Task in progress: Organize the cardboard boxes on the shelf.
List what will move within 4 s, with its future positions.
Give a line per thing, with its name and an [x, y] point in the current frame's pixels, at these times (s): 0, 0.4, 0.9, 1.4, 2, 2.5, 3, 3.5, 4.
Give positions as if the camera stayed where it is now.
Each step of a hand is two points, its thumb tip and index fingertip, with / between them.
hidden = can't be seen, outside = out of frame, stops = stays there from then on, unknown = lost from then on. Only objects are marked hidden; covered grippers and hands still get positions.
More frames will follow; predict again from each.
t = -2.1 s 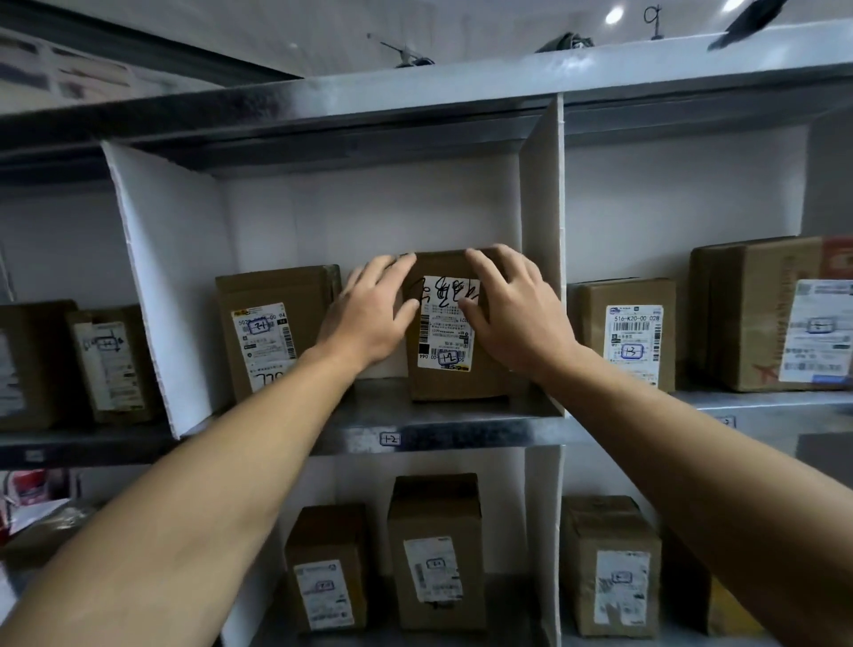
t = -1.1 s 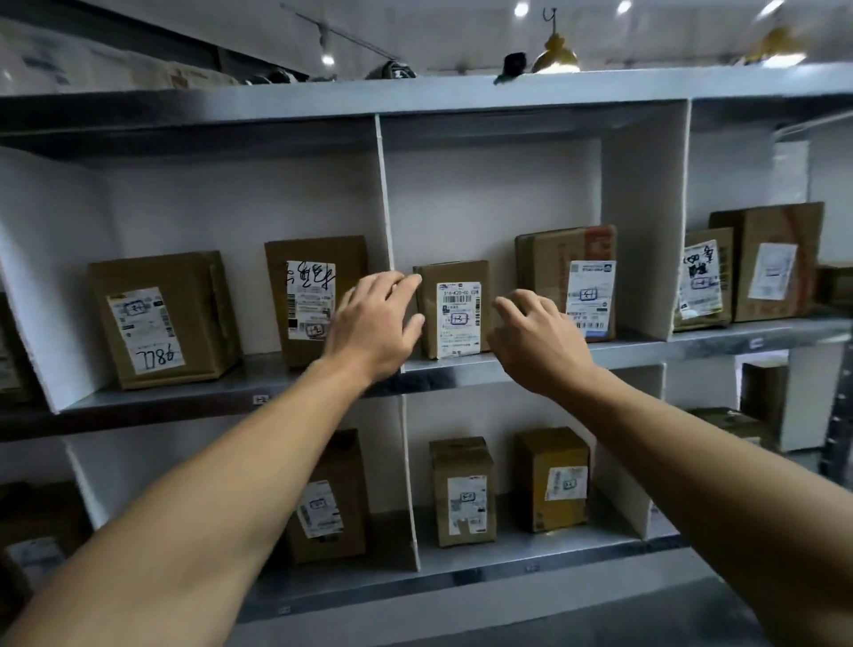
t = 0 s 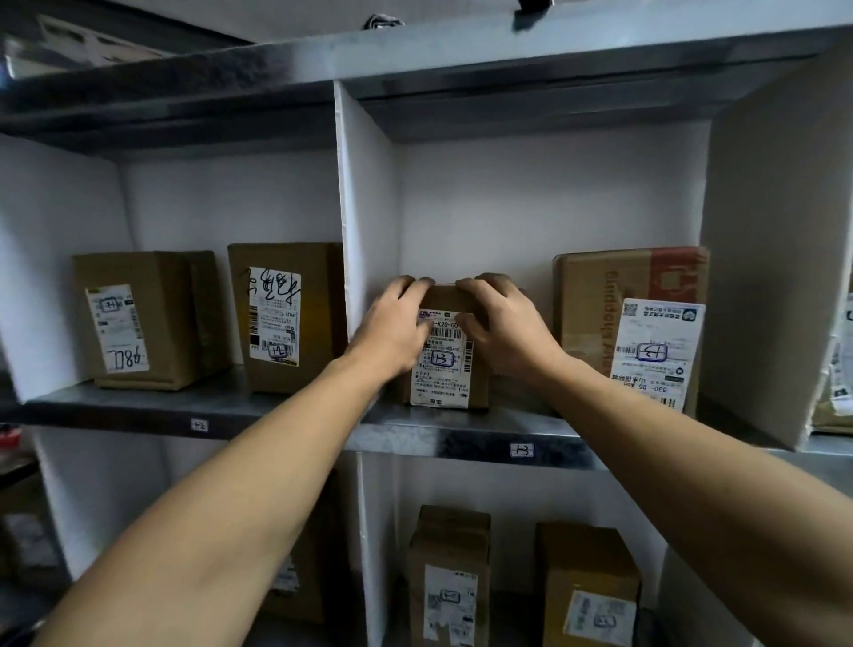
left hand: [429, 316]/[428, 274] [431, 319]/[428, 278] [433, 314]/[429, 271] [517, 289]/[516, 244] [608, 286]/[602, 237] [623, 287]/[618, 240] [621, 287]/[613, 242] [637, 322]/[629, 271] outside
right hand: [461, 318]/[461, 285] [467, 323]/[469, 284] [471, 323]/[477, 284] [601, 303]/[602, 266] [668, 291]/[670, 241] [676, 294]/[678, 245] [677, 294]/[685, 239] [743, 348]/[748, 291] outside

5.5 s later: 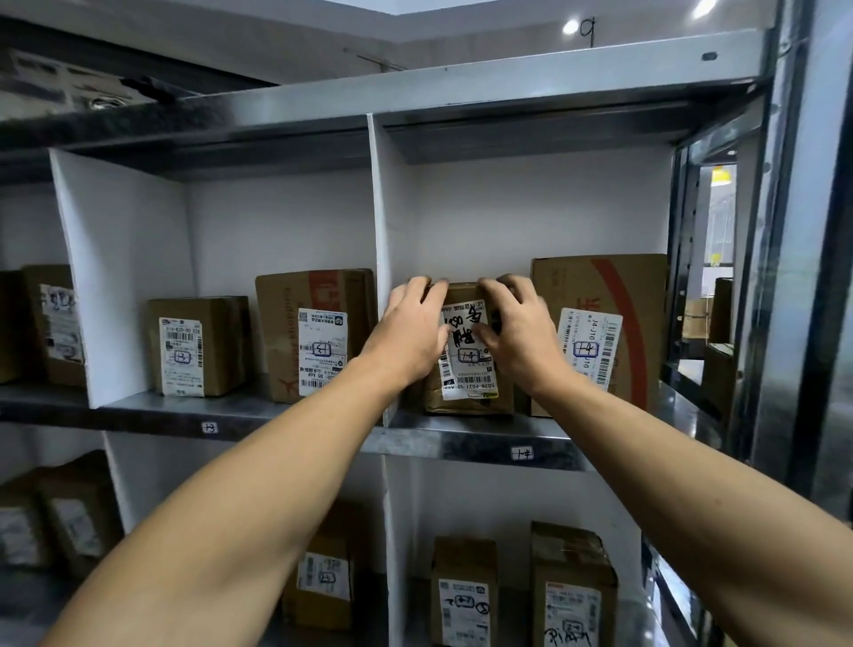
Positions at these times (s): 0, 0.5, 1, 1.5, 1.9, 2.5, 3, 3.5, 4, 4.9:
crumpled brown box with black handwriting on label: [468, 350] [462, 349] [453, 341] [453, 341] [453, 341] [453, 341] [453, 341] [453, 341] hidden hidden
left hand: [449, 319]/[442, 274] [446, 316]/[434, 271] [527, 285]/[522, 241] [567, 284]/[567, 243] [583, 286]/[582, 245] [587, 287]/[586, 244] [525, 334]/[526, 287] [182, 544]/[189, 480] outside outside
right hand: [477, 326]/[483, 281] [470, 319]/[477, 278] [595, 293]/[606, 255] [624, 289]/[637, 246] [636, 290]/[639, 251] [633, 292]/[644, 251] [587, 339]/[601, 291] [285, 554]/[305, 494] outside outside

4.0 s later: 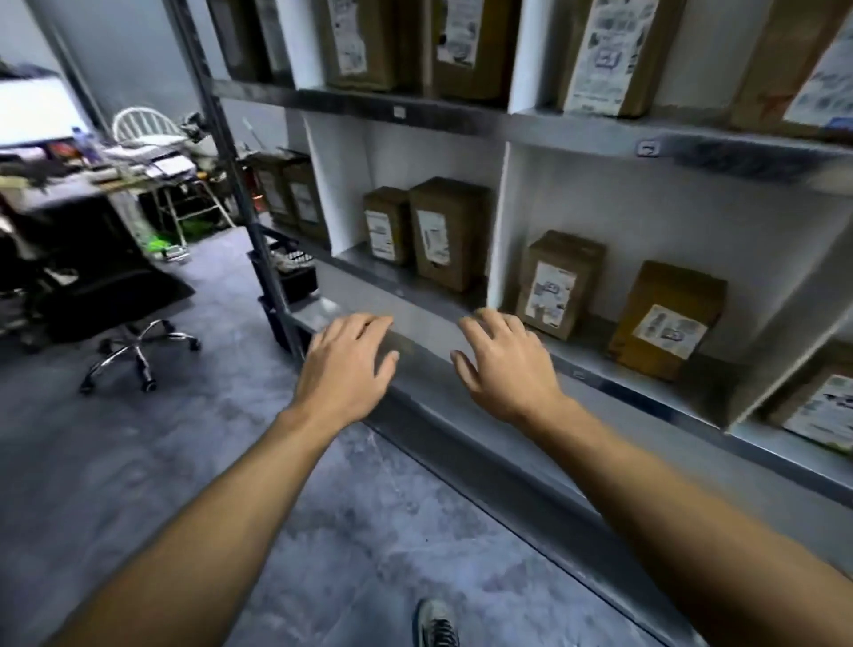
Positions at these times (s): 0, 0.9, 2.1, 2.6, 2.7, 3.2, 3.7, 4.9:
left hand: [391, 353]/[386, 319] [220, 281]/[217, 274] [250, 165]/[252, 151] [263, 170]/[267, 156] [264, 171]/[267, 157] [266, 161]/[272, 148] [293, 180]/[299, 169] [279, 192]/[290, 182]
right hand: [454, 353]/[464, 325] [254, 270]/[263, 261] [261, 162]/[271, 149] [269, 165]/[280, 158] [271, 165]/[282, 158] [288, 168]/[301, 158] [303, 185]/[315, 174] [290, 196]/[303, 194]

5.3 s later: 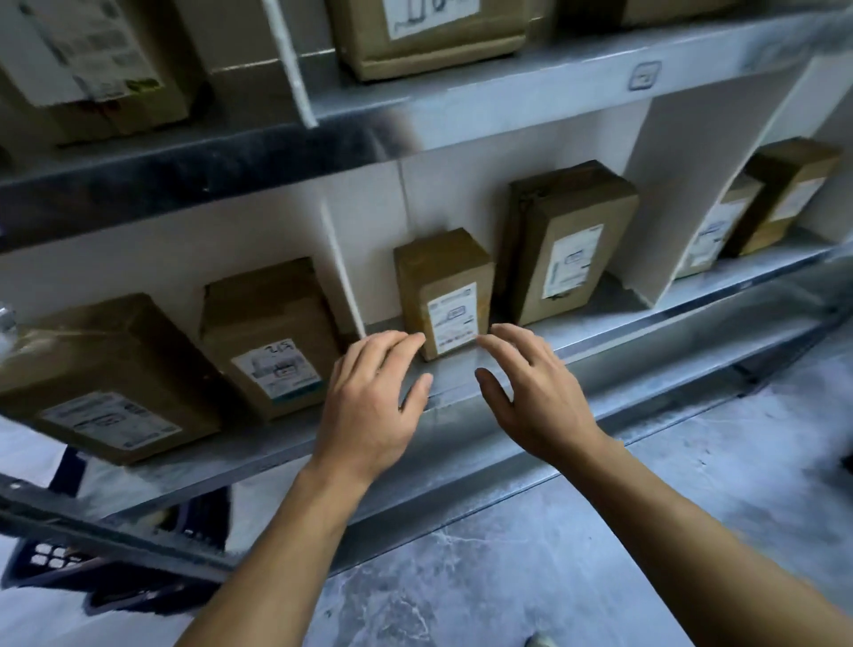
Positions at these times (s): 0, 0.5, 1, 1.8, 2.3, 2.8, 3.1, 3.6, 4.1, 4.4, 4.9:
small brown box with white label: [445, 291] [445, 291] [440, 288] [435, 292] [412, 302] stops
tall brown box with black print on top: [568, 244] [568, 244] [568, 244] [568, 244] [549, 247] [552, 247] [569, 241] [577, 237] [593, 232] [601, 229] [601, 229]
left hand: [421, 375]/[413, 335] [459, 295]/[443, 265] [435, 285]/[420, 261] [456, 260]/[428, 228] [573, 218]/[550, 181] [570, 231]/[560, 201] [584, 223]/[577, 194] [583, 225]/[575, 196] [596, 213]/[580, 186] [613, 227]/[592, 201] [682, 287]/[662, 251]
right hand: [481, 369]/[484, 338] [507, 292]/[501, 259] [467, 273]/[465, 253] [509, 239]/[491, 219] [625, 214]/[616, 190] [624, 213]/[611, 181] [628, 211]/[617, 181] [628, 208]/[620, 185] [634, 205]/[622, 178] [667, 220]/[658, 206] [745, 288]/[737, 262]

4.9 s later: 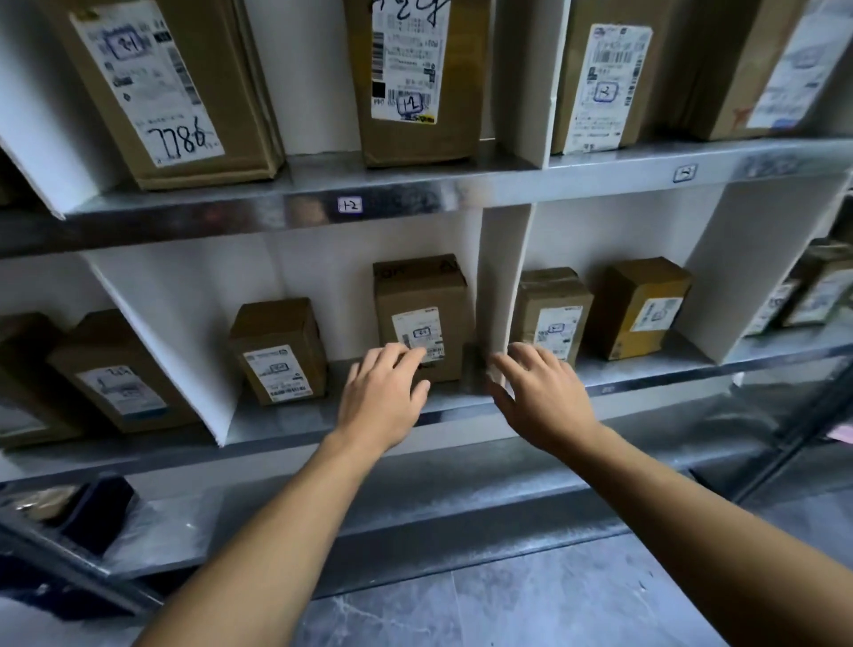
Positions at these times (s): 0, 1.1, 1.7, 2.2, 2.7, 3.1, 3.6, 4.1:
taped brown box with torn label: [552, 316] [556, 315] [535, 320] [539, 318] [531, 318] stops
left hand: [424, 377]/[421, 343] [569, 304]/[557, 277] [543, 309]/[532, 292] [552, 306]/[540, 285] [604, 298]/[592, 280] [655, 288]/[648, 263] [649, 294]/[637, 277] [660, 292]/[647, 275]
right hand: [496, 388]/[500, 364] [596, 304]/[588, 283] [568, 312]/[559, 286] [580, 303]/[568, 276] [644, 304]/[642, 290] [686, 291]/[683, 272] [676, 296]/[665, 279] [695, 278]/[681, 284]

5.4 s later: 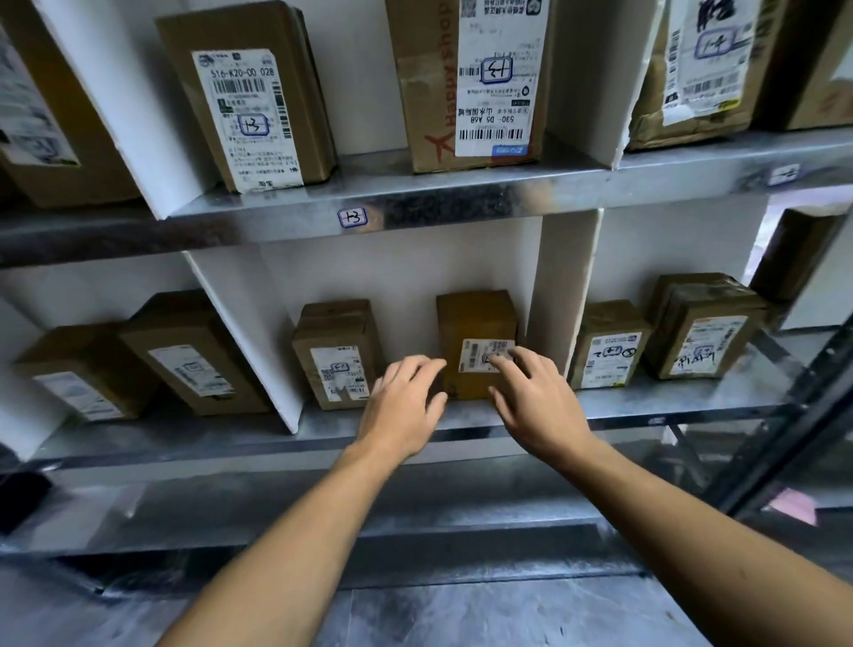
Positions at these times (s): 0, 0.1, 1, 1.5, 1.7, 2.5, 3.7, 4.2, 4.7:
small brown box with circled mark on label: [610, 344] [610, 344] [610, 344] [618, 340] [612, 339] [598, 337] stops
left hand: [442, 390]/[441, 357] [446, 404]/[445, 372] [650, 362]/[642, 328] [613, 339]/[601, 313] [609, 338]/[601, 319] [592, 336]/[589, 323] [701, 312]/[690, 283] [715, 317]/[705, 297] [721, 318]/[709, 295]
right hand: [492, 395]/[496, 363] [501, 411]/[507, 381] [683, 369]/[685, 346] [640, 335]/[628, 312] [630, 334]/[619, 314] [622, 333]/[616, 322] [751, 305]/[741, 283] [765, 309]/[753, 292] [768, 305]/[754, 291]

